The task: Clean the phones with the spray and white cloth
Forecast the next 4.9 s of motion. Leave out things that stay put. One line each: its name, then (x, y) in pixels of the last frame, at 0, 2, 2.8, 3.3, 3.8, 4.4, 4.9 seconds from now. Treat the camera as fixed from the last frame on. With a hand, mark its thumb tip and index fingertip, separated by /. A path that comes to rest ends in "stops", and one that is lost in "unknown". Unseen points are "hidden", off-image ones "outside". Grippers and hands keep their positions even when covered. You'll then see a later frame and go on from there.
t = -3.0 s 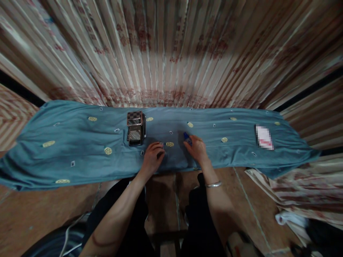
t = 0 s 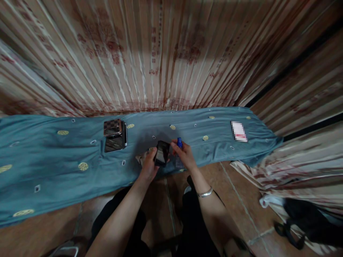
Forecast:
small black phone: (162, 153) hidden (136, 154) stops
clear spray bottle with blue cap: (180, 153) (171, 152) (172, 155) (170, 157) (176, 154) (177, 156) (166, 161)
white cloth: (143, 158) (155, 153) (152, 155) (153, 157) (150, 153) (152, 153) (150, 152)
right hand: (172, 142)/(171, 141) (161, 152)/(162, 147) (162, 148)/(162, 143) (158, 152)/(159, 147) (177, 139)/(165, 141) (173, 145)/(164, 138) (158, 155)/(158, 146)

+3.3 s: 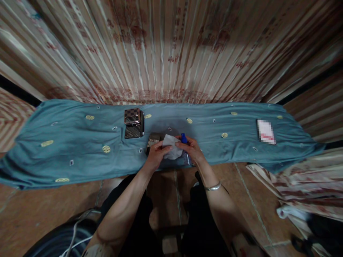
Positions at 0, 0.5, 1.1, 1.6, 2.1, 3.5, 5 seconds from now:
small black phone: (153, 143) (153, 143) (153, 143) (153, 143) (153, 143) (153, 143) (160, 144)
clear spray bottle with blue cap: (186, 149) (194, 147) (195, 150) (181, 154) (182, 154) (190, 143) (190, 143)
white cloth: (172, 147) (169, 143) (171, 143) (170, 141) (169, 139) (175, 148) (176, 142)
left hand: (174, 147)/(172, 143) (166, 142)/(167, 140) (170, 144)/(170, 140) (173, 153)/(175, 141) (171, 152)/(172, 141) (169, 151)/(174, 139) (165, 151)/(155, 134)
right hand: (175, 143)/(175, 139) (196, 132)/(182, 133) (192, 137)/(181, 130) (175, 147)/(174, 138) (173, 147)/(173, 138) (182, 135)/(176, 136) (182, 136)/(180, 134)

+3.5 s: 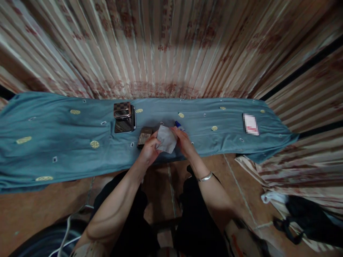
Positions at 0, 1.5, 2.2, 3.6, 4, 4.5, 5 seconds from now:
small black phone: (145, 137) (152, 138) (158, 143) (148, 135) (152, 143) (154, 146) (154, 135)
white cloth: (166, 139) (168, 134) (168, 130) (145, 145) (155, 136) (158, 132) (150, 143)
left hand: (161, 143)/(165, 132) (157, 144)/(146, 128) (157, 141)/(159, 139) (130, 128)/(150, 128) (143, 131)/(159, 132) (146, 131)/(160, 132) (139, 128)/(156, 129)
right hand: (173, 127)/(168, 130) (173, 129)/(171, 127) (165, 134)/(165, 131) (147, 159)/(142, 145) (152, 148)/(149, 137) (156, 142)/(153, 132) (151, 152)/(144, 143)

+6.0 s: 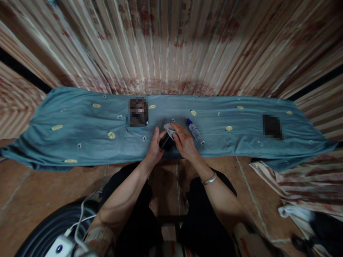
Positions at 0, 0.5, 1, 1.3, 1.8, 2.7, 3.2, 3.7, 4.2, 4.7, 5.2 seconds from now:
small black phone: (166, 141) (165, 136) (162, 132) (159, 129) (160, 130) (165, 132) (161, 131) (165, 131) (165, 131) (170, 142) (158, 132)
white cloth: (169, 130) (173, 128) (167, 130) (162, 136) (162, 138) (164, 140) (168, 139) (165, 140) (166, 138) (170, 132) (157, 143)
left hand: (158, 125)/(173, 127) (158, 128)/(170, 128) (158, 128)/(166, 124) (153, 126)/(163, 123) (154, 127)/(167, 126) (161, 133)/(166, 133) (157, 128)/(166, 125) (162, 132)/(167, 130) (161, 130)/(169, 130) (163, 130)/(175, 128) (146, 125)/(163, 129)
right hand: (174, 135)/(169, 124) (176, 134)/(174, 122) (168, 138)/(168, 125) (167, 145)/(164, 133) (168, 144)/(165, 135) (164, 144)/(163, 137) (172, 141)/(169, 135) (165, 144)/(164, 136) (169, 142)/(165, 132) (175, 138)/(169, 125) (164, 152)/(154, 140)

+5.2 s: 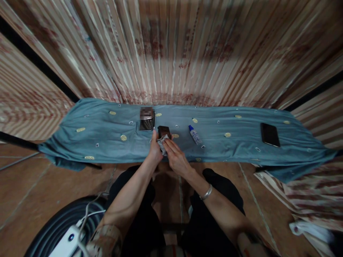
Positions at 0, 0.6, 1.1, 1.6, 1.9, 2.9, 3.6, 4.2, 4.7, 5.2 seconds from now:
small black phone: (163, 135) (170, 144) (156, 130) (170, 126) (174, 127) (184, 129) (171, 133) (175, 135) (171, 135) (171, 136)
white cloth: (162, 144) (170, 134) (157, 141) (169, 135) (185, 127) (190, 131) (179, 137) (182, 137) (176, 142) (173, 138)
left hand: (154, 128)/(168, 133) (165, 134)/(172, 133) (145, 125)/(160, 129) (163, 126)/(173, 126) (181, 131)/(189, 130) (187, 130)/(184, 123) (165, 127)/(164, 121) (175, 131)/(172, 127) (168, 126)/(175, 129) (170, 129)/(174, 131)
right hand: (169, 152)/(160, 141) (174, 141)/(172, 129) (164, 150)/(156, 137) (171, 148)/(168, 131) (186, 137)/(186, 121) (189, 132)/(183, 128) (178, 135)/(178, 133) (185, 133)/(180, 132) (181, 138)/(172, 132) (176, 144)/(171, 131)

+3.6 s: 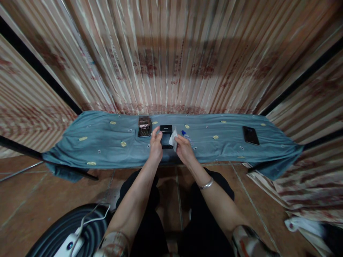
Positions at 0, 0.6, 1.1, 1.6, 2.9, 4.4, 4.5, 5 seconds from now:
small black phone: (166, 136) (170, 138) (166, 138) (166, 139) (172, 146) (168, 135) (168, 135) (171, 141)
left hand: (161, 131)/(160, 127) (170, 134)/(167, 131) (164, 130)/(169, 133) (165, 133)/(169, 134) (174, 136)/(175, 138) (164, 134)/(168, 135) (166, 135)/(169, 134) (170, 136)/(174, 134)
right hand: (172, 137)/(172, 136) (177, 135)/(174, 135) (174, 138)/(167, 135) (170, 144)/(166, 134) (177, 137)/(172, 129) (170, 146)/(167, 135) (172, 144)/(169, 134) (176, 143)/(173, 133)

